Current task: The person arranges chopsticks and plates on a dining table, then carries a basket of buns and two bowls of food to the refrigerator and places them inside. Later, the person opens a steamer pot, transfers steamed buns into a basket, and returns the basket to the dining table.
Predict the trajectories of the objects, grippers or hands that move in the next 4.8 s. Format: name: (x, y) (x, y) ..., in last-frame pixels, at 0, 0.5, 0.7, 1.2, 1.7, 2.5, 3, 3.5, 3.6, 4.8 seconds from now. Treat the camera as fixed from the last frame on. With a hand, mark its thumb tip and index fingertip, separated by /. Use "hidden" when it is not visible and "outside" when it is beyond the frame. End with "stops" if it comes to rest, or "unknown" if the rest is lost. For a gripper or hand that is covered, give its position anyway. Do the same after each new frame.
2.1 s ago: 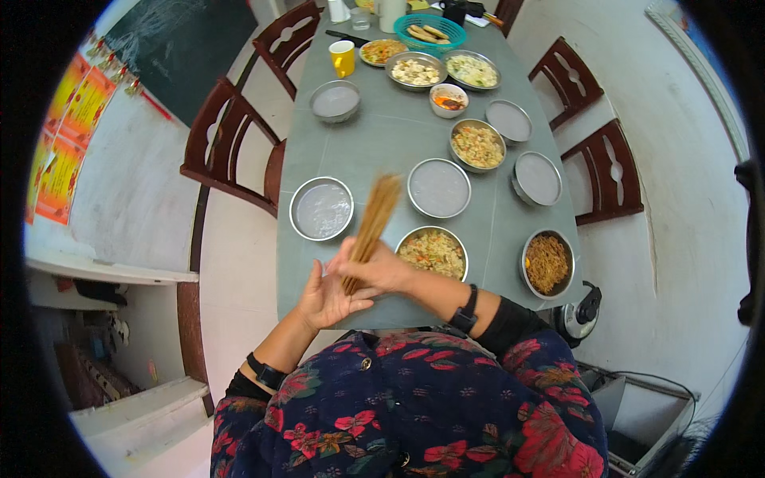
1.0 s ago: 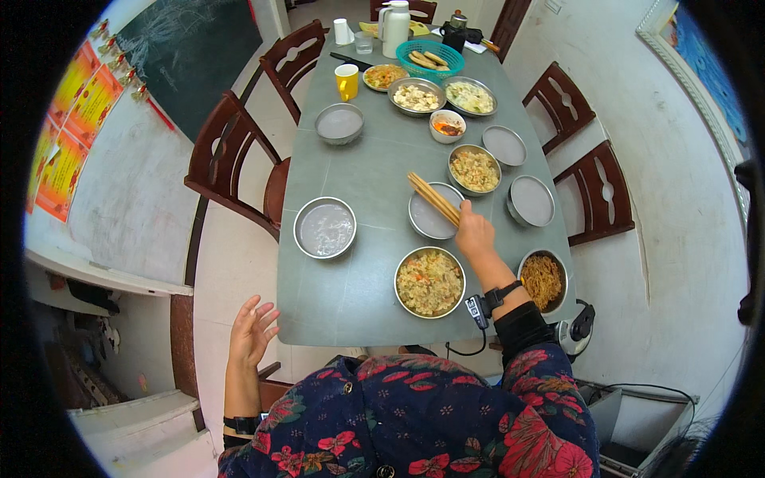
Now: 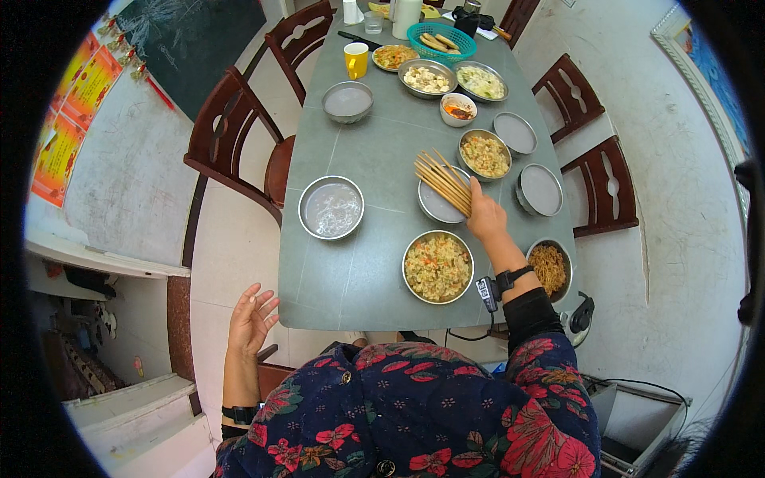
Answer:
left hand: (252, 296)/(257, 286) (247, 298)/(251, 287) (239, 297)/(243, 285) (150, 312)/(154, 303) (140, 304)/(143, 293) (154, 191)/(164, 187) (207, 134)/(217, 129) (195, 127)/(203, 126) (188, 125)/(195, 124) (200, 86)/(204, 87)
right hand: (477, 216)/(475, 179) (467, 233)/(477, 179) (470, 233)/(480, 177) (540, 259)/(561, 214) (515, 275)/(522, 243) (398, 340)/(416, 313) (348, 343)/(376, 332) (218, 264)/(237, 248) (213, 247)/(231, 233) (288, 235)/(289, 232)

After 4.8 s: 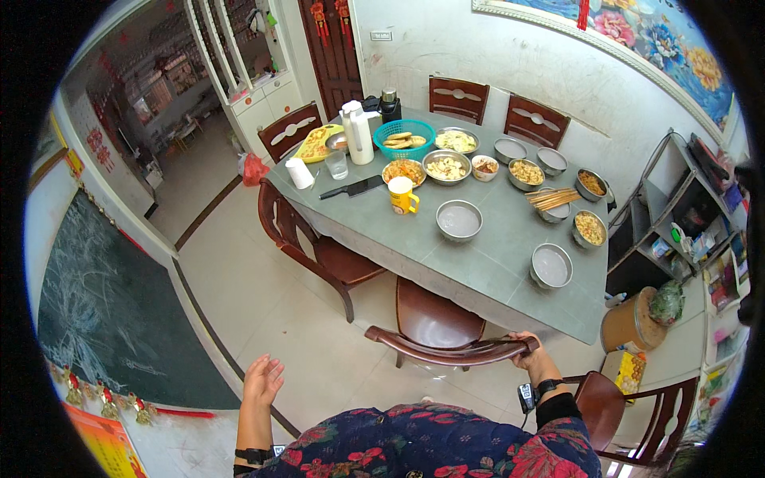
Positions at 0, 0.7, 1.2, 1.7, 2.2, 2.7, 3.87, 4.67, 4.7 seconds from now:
teal plastic basket of buns: (404, 139) (404, 139) (404, 139) (404, 139) (412, 144) (421, 128) (237, 186) (183, 167) (182, 167)
left hand: (265, 359)/(267, 356) (248, 282)/(251, 281) (206, 286)/(211, 289) (169, 290)/(172, 288) (178, 263)/(182, 265) (187, 261)/(193, 268) (149, 216)/(153, 215) (122, 239)/(124, 241) (126, 236)/(128, 239)
right hand: (517, 333)/(511, 334) (585, 296)/(577, 282) (383, 161)/(382, 167) (394, 154)/(394, 168) (407, 159)/(396, 162) (413, 144)/(412, 148) (238, 207)/(246, 210) (198, 172)/(199, 178) (196, 171)/(197, 176)

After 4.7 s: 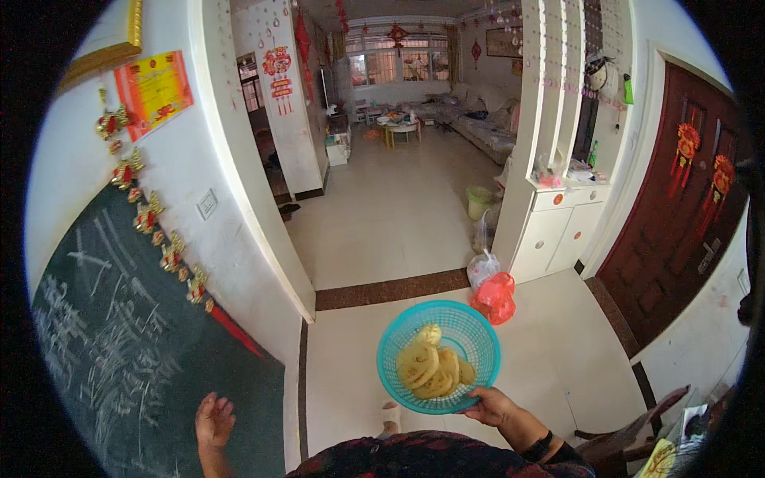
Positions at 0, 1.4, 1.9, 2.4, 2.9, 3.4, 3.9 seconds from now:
teal plastic basket of buns: (439, 356) (472, 273) (562, 427) outside hidden hidden hidden
left hand: (207, 398)/(213, 393) (438, 265)/(446, 270) (524, 395)/(529, 403) (597, 473)/(602, 477) unknown
right hand: (470, 392)/(457, 387) (458, 439)/(466, 439) outside unknown

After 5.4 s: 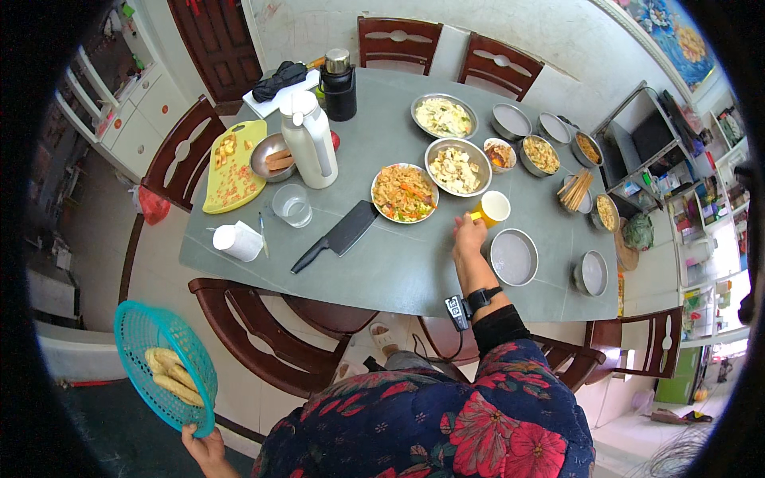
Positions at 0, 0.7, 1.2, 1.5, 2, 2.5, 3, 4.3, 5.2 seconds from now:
teal plastic basket of buns: (166, 368) (168, 389) (174, 392) (174, 388) (176, 390) (180, 391) (183, 390) stops
white floral plate: (404, 194) (402, 192) (402, 192) (401, 196) (431, 167) (473, 162) (460, 159) (481, 145) (481, 137)
left hand: (193, 425)/(188, 401) (202, 444)/(197, 425) (204, 442)/(201, 428) (212, 446)/(207, 422) (209, 445)/(203, 424) (211, 444)/(207, 424) (215, 442)/(209, 422) stops
right hand: (465, 213)/(465, 216) (423, 216)/(424, 208) (421, 216)/(426, 204) (420, 217)/(424, 205) (461, 184)/(460, 171) (499, 163)/(496, 159) (486, 152)/(492, 145) (505, 145)/(503, 128) (507, 140)/(506, 120)

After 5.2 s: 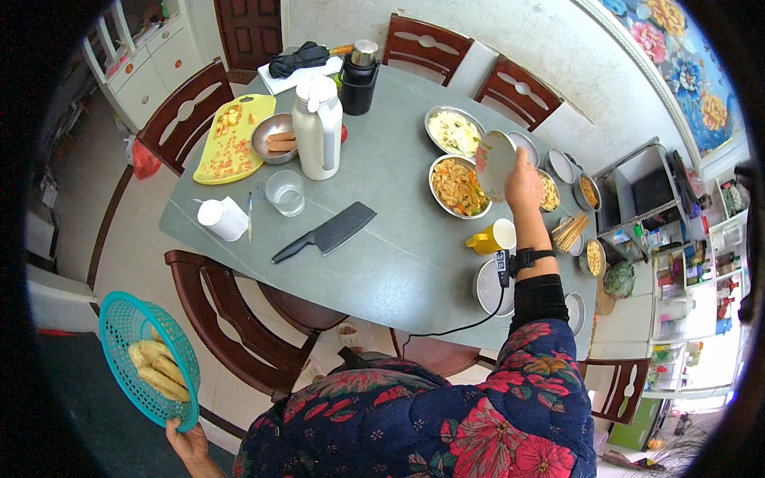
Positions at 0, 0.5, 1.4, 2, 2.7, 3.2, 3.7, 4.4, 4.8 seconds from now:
teal plastic basket of buns: (149, 360) (152, 354) (156, 352) (158, 345) (191, 321) (232, 308) (255, 313) (214, 314) (175, 346)
white floral plate: (495, 166) (428, 200) (387, 176) (391, 158) stops
steel bowl of tofu and vegetables: (460, 186) (460, 186) (460, 186) (460, 186) (437, 198) (292, 255) (184, 365) (185, 330) (155, 369)
left hand: (176, 419)/(171, 399) (177, 417)/(171, 391) (180, 413)/(173, 393) (177, 405)/(175, 388) (198, 387)/(195, 364) (218, 369)/(219, 346) (234, 352)/(243, 343) (193, 367)/(202, 353) (188, 408)/(189, 398)
right hand: (517, 172)/(521, 152) (459, 215)/(457, 200) (400, 194)/(406, 189) (433, 200)/(426, 200) (446, 212)/(439, 209) (400, 248)/(383, 227) (284, 312)/(273, 298) (437, 149)/(426, 153) (457, 155)/(459, 158)

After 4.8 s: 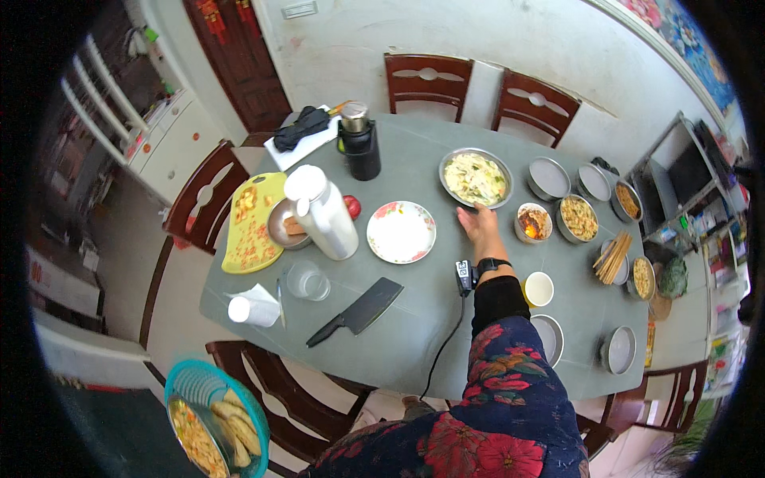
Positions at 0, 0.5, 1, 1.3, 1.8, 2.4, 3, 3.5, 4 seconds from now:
teal plastic basket of buns: (218, 421) (210, 404) (218, 409) (227, 440) (215, 445) (181, 387) (145, 318) (128, 311) (121, 275)
steel bowl of tofu and vegetables: (200, 440) (189, 416) (201, 426) (210, 454) (202, 457) (171, 399) (137, 327) (122, 319) (115, 281)
steel bowl of noodles with greens: (476, 178) (474, 183) (468, 212) (443, 303) (249, 405) (178, 324) (170, 248) (136, 240) (141, 209)
left hand: (231, 471)/(232, 462) (228, 463)/(230, 458) (233, 462)/(234, 452) outside/(227, 465) (216, 472)/(219, 466) (188, 413)/(190, 408) (145, 340)/(149, 337) (128, 329)/(131, 326) (119, 291)/(123, 289)
right hand: (475, 203)/(479, 204) (477, 208)/(480, 202) (478, 250)/(483, 235) (475, 352)/(475, 327) (290, 441)/(283, 420) (191, 334)/(191, 317) (179, 247)/(180, 244) (141, 236)/(143, 233) (145, 204)/(146, 203)

